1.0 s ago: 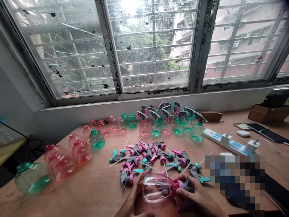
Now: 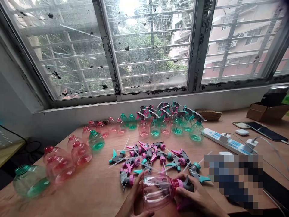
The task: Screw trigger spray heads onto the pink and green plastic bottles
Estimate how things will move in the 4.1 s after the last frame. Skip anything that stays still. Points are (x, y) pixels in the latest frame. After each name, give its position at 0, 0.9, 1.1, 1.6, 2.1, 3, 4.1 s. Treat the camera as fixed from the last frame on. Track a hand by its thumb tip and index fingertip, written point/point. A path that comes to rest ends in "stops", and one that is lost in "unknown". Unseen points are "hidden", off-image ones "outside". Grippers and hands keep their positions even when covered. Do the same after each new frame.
left hand: (150, 213)/(143, 171) (148, 216)/(142, 171) (149, 212)/(140, 170) (148, 209)/(140, 170) (148, 210)/(140, 170) (148, 204)/(141, 171) (148, 215)/(142, 171)

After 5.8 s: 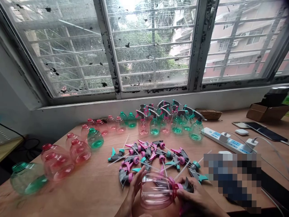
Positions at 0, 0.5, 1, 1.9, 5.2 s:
pink plastic bottle: (157, 190) (160, 187) (163, 183) (153, 173) (184, 135)
pink and grey spray head: (186, 189) (189, 198) (190, 187) (173, 193) (190, 122)
green plastic bottle: (95, 139) (95, 139) (95, 139) (95, 139) (106, 141)
right hand: (176, 192)/(177, 191) (182, 189)/(182, 202) (181, 176)/(182, 192) (165, 196)/(168, 174) (202, 189)/(199, 179)

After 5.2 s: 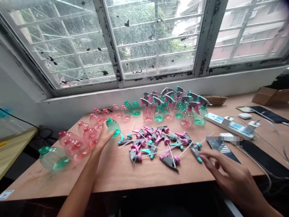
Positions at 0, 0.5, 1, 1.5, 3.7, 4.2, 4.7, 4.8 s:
green plastic bottle: (113, 128) (151, 173) (155, 169) (155, 170) hidden (158, 170) (166, 174) (161, 170)
teal and grey spray head: (196, 151) (199, 153) (231, 156) (216, 154) hidden (182, 162) stops
left hand: (115, 126)/(111, 120) (151, 179)/(146, 157) (156, 171)/(158, 156) (155, 174)/(156, 157) unknown
right hand: (203, 161)/(200, 154) (198, 155)/(198, 149) (258, 159)/(241, 150) (230, 153)/(214, 149) unknown

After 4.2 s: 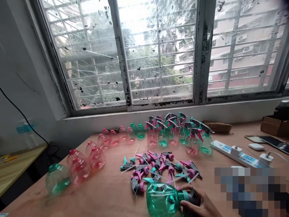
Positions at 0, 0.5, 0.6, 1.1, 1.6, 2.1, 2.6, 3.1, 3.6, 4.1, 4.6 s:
green plastic bottle: (163, 200) (170, 201) (165, 198) (163, 196) stops
right hand: (182, 202)/(178, 193) (184, 204)/(180, 196) (183, 202)/(180, 194) (184, 196)/(180, 188) (184, 199)/(181, 191) (183, 204)/(181, 196) (184, 198)/(182, 194) (184, 201)/(183, 196) (183, 199)/(182, 193) (184, 193)/(183, 191) (183, 201)/(182, 193)

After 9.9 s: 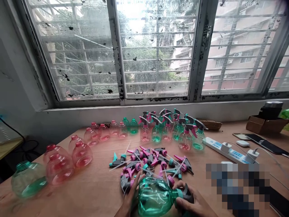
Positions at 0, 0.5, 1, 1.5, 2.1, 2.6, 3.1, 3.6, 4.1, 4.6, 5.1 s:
left hand: (144, 209)/(141, 171) outside/(141, 174) outside/(139, 174) outside/(140, 175) outside/(141, 174) outside/(141, 174) outside/(140, 175) outside/(139, 175) outside/(140, 175) (145, 213)/(141, 176) outside/(139, 174)

